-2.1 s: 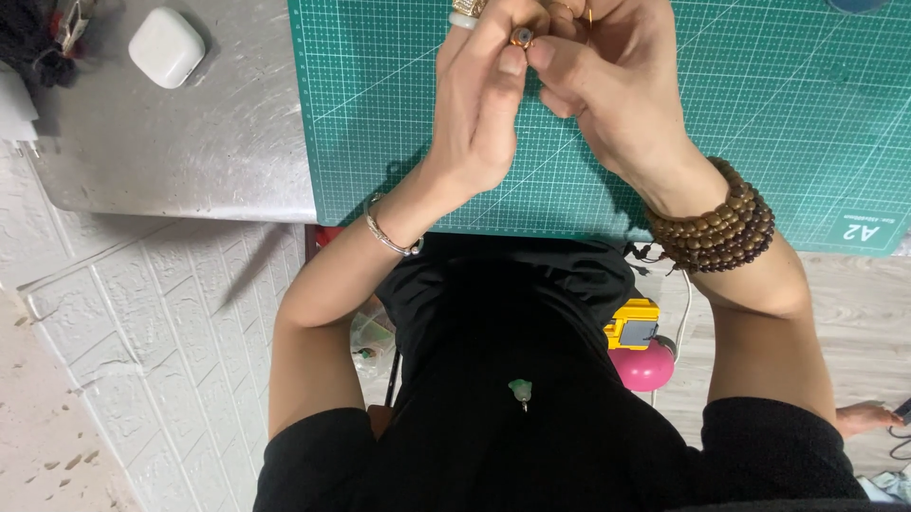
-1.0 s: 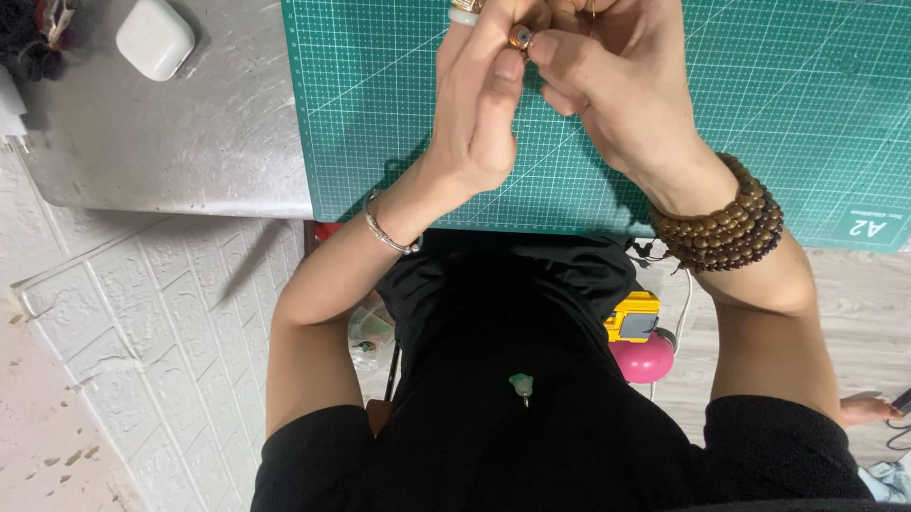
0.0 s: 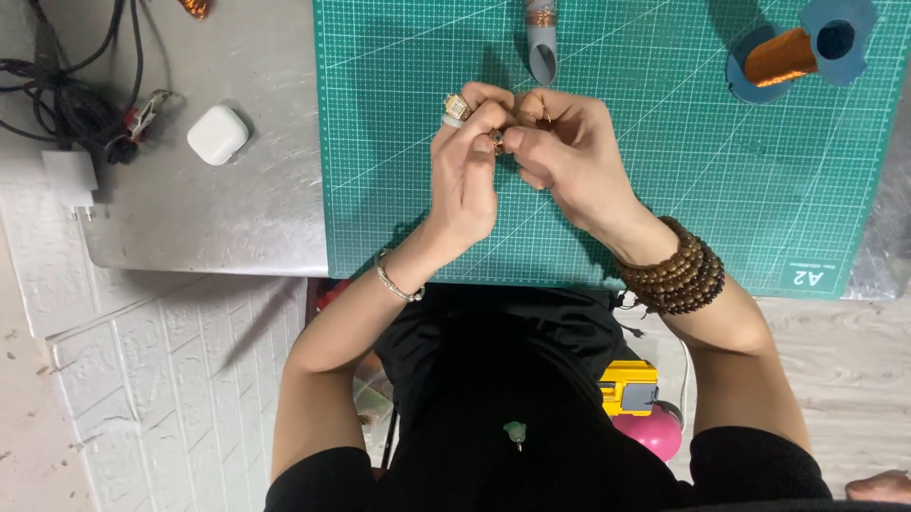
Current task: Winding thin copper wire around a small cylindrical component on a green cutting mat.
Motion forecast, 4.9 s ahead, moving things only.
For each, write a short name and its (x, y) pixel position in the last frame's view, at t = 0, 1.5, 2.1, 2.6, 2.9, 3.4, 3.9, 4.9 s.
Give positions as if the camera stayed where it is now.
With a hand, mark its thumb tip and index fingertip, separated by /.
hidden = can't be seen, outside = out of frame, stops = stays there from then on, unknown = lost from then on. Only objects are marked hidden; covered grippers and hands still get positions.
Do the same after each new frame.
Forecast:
small copper-wound cylindrical component: (497, 141) (500, 134) (503, 129) (508, 120) (512, 123) (498, 126) (479, 127) (508, 137)
left hand: (481, 137)/(511, 148) (484, 132)/(502, 156) (488, 129)/(513, 149) (493, 126)/(520, 117) (505, 137)/(531, 106) (505, 131)/(511, 112) (500, 126)/(499, 115) (517, 141)/(511, 127)
right hand: (506, 131)/(539, 147) (512, 127)/(524, 148) (523, 123)/(520, 133) (522, 118)/(546, 128) (529, 120)/(538, 122) (535, 123)/(535, 111) (525, 126)/(534, 128) (525, 132)/(549, 138)

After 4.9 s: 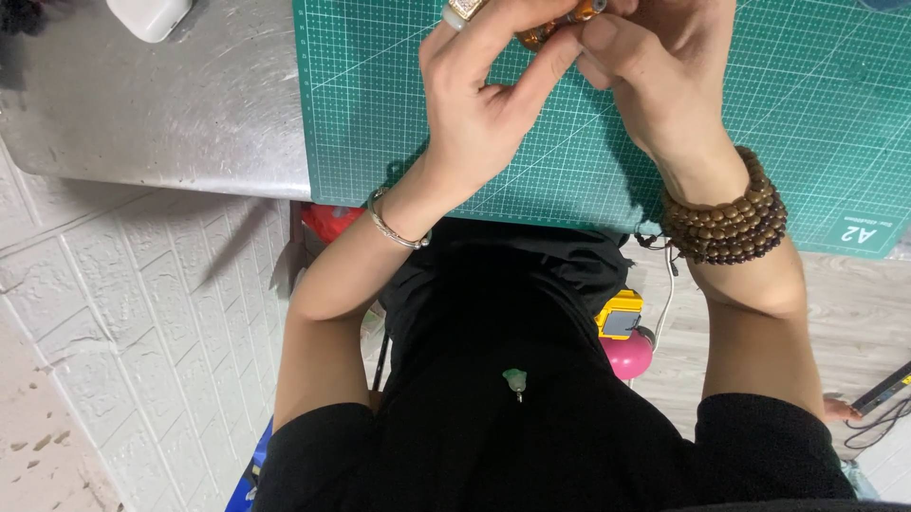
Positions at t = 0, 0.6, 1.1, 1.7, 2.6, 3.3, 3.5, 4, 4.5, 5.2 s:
small copper-wound cylindrical component: (562, 23) (580, 14) (568, 14) (563, 23) (566, 16) (591, 92) (623, 111) (641, 66) (678, 84) (625, 104)
thin copper wire strand: hidden outside outside outside outside (710, 26) (751, 34) (791, 104) (731, 87) (740, 139)
left hand: (575, 30)/(572, 7) (569, 21)/outside (559, 27)/(574, 5) (556, 25)/(571, 7) (556, 7)/outside (574, 34)/outside (624, 99)/(685, 8) (682, 77)/(688, 9) (658, 83)/(654, 49) (676, 112)/(660, 80)
right hand: (589, 16)/(620, 29) (571, 24)/(613, 36) (562, 23)/(605, 38) (564, 27)/(603, 43) (577, 5)/(594, 37) (678, 50)/(668, 84) (721, 64)/(705, 95) (723, 102)/(714, 98) (709, 74)/(717, 112) (690, 138)/(691, 120)

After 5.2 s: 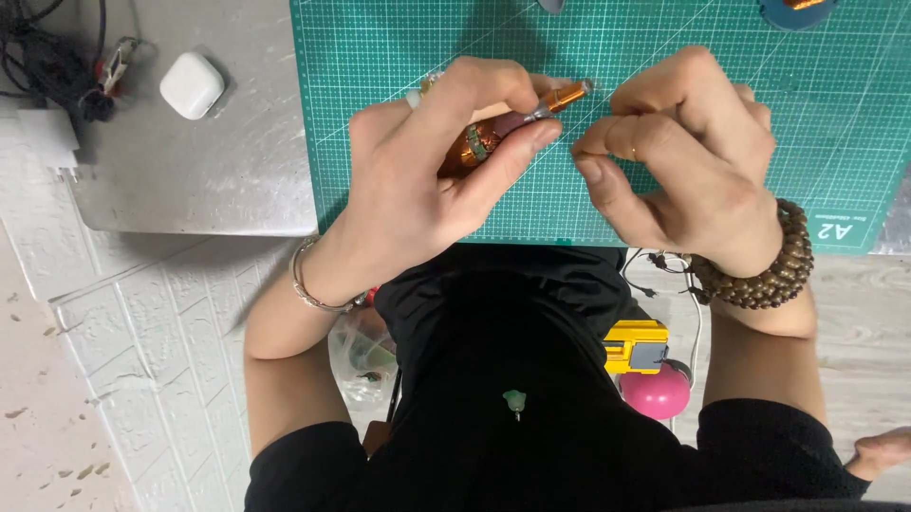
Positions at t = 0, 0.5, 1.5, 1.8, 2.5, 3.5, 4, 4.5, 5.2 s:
small copper-wound cylindrical component: (510, 125) (515, 169) (540, 270) (553, 283) (599, 317) (536, 188) (553, 239) (555, 263) (559, 263)
thin copper wire strand: (632, 146) (621, 182) (620, 241) (629, 239) (640, 216) (609, 119) (663, 148) (667, 156) (658, 155)
left hand: (551, 128)/(525, 106) (554, 178)/(543, 154) (578, 277)/(545, 276) (567, 281)/(521, 280) (576, 309)/(568, 297) (535, 194)/(573, 133) (560, 250)/(609, 201) (549, 272)/(610, 222) (551, 271)/(606, 205)
right hand: (589, 149)/(597, 138) (590, 189)/(598, 171) (598, 235)/(634, 237) (593, 268)/(613, 236) (600, 264)/(605, 260) (616, 141)/(612, 143) (624, 177)/(629, 173) (623, 187)/(634, 179) (621, 189)/(627, 176)

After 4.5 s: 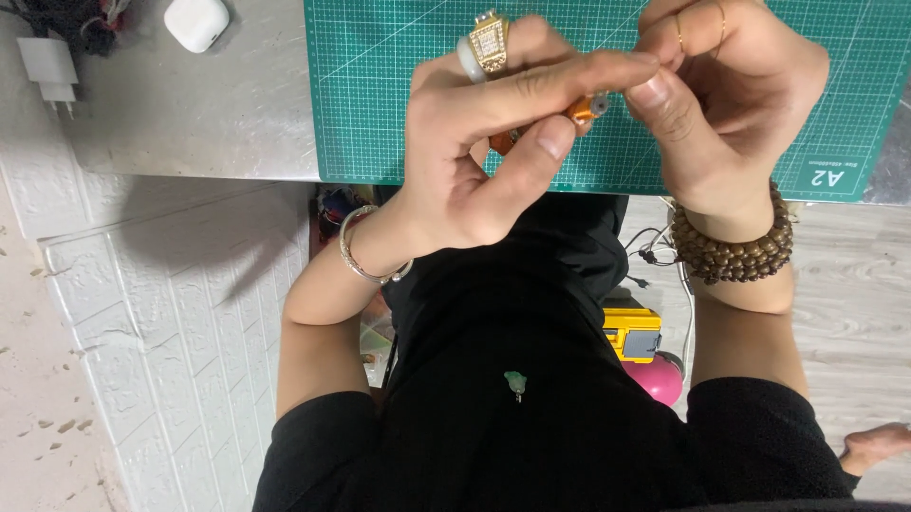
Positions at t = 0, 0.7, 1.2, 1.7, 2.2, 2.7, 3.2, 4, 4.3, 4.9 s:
small copper-wound cylindrical component: (572, 115) (576, 115) (579, 117) (574, 48) (528, 11) (523, 21) (530, 38) stops
thin copper wire strand: (679, 34) (669, 36) (670, 39) (650, 13) outside (544, 20) (554, 29) outside stops
left hand: (567, 121)/(629, 64) (569, 118)/(625, 50) (572, 124)/(634, 58) (573, 52)/(612, 4) (525, 15)/outside (519, 37)/(527, 4) (521, 51)/(526, 20) (526, 40)/(538, 8) stops
right hand: (635, 68)/(645, 70) (633, 72)/(637, 69) (630, 78)/(632, 72) (604, 60)/(615, 73) (541, 17)/(569, 37) (533, 26)/(557, 48) (536, 37)/(543, 25) (531, 30)/(568, 36) stops

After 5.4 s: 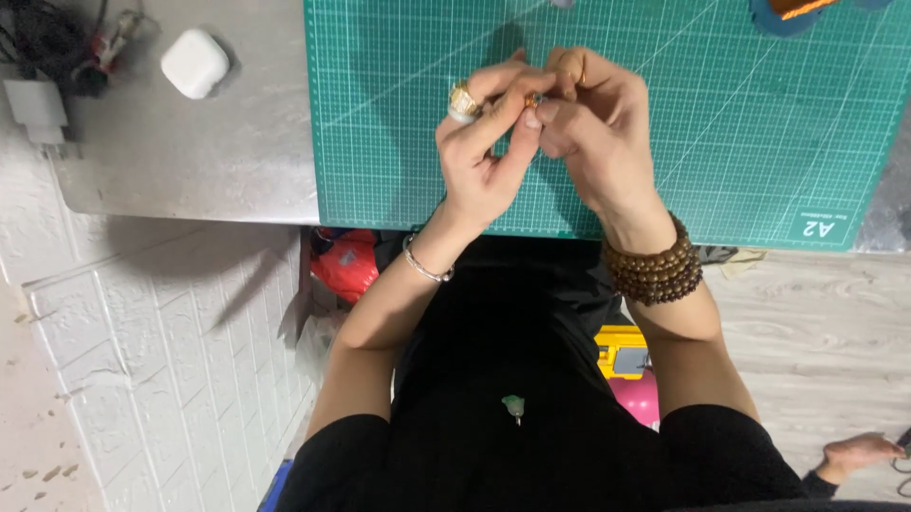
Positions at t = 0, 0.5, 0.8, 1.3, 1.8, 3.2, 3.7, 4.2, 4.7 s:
small copper-wound cylindrical component: (532, 101) (532, 103) (513, 84) (501, 86) (439, 122) (524, 155) (577, 249) (599, 277) (608, 271)
thin copper wire strand: (579, 70) (571, 75) (534, 90) (525, 103) (578, 170) (573, 137) (665, 134) (665, 134) hidden
left hand: (534, 109)/(545, 85) (530, 112)/(541, 81) (508, 97)/(525, 67) (499, 100)/(519, 88) (419, 106)/(457, 107) (522, 111)/(544, 103) (588, 211)/(574, 204) (611, 268)/(607, 257) (615, 276)/(601, 265)
right hand: (535, 106)/(571, 109) (548, 101)/(570, 109) (548, 94)/(560, 118) (543, 102)/(536, 124) (600, 170)/(573, 179) (597, 163)/(591, 148) (646, 256)/(657, 202) (607, 268)/(638, 262) (610, 262)/(641, 266)

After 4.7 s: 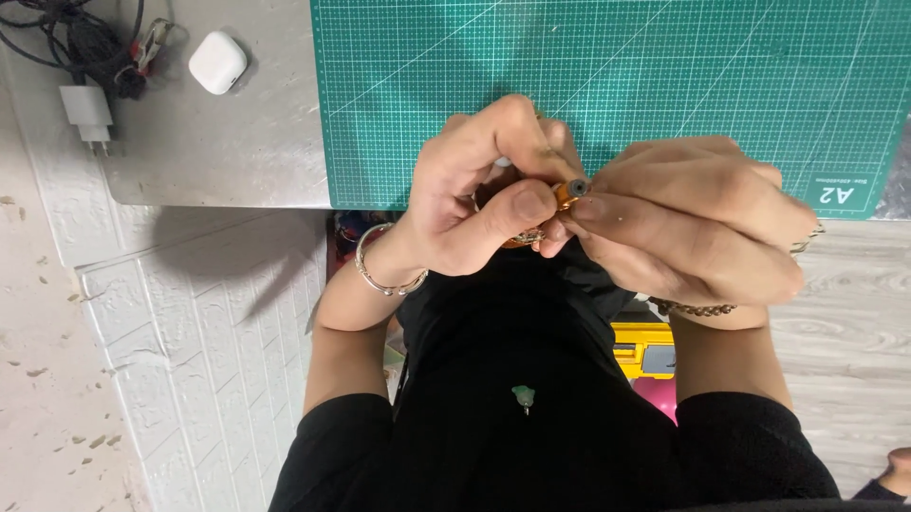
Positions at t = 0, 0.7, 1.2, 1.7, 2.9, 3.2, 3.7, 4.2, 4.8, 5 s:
small copper-wound cylindrical component: (555, 203) (559, 209) (559, 216) (566, 209) (565, 205) (566, 200) (564, 192) stops
left hand: (545, 193)/(543, 193) (547, 205)/(537, 205) (544, 218)/(534, 211) (552, 212)/(538, 211) (553, 224)/(545, 208) (552, 221)/(540, 207) (555, 208)/(540, 202) (561, 204)/(567, 170) stops
right hand: (568, 203)/(592, 201) (569, 209)/(595, 203) (573, 212)/(594, 206) (576, 214)/(593, 205) (563, 212)/(600, 215) (568, 209)/(592, 209) (582, 233)/(591, 203) (587, 182)/(589, 197) (556, 196)/(581, 210) (565, 193)/(581, 209)

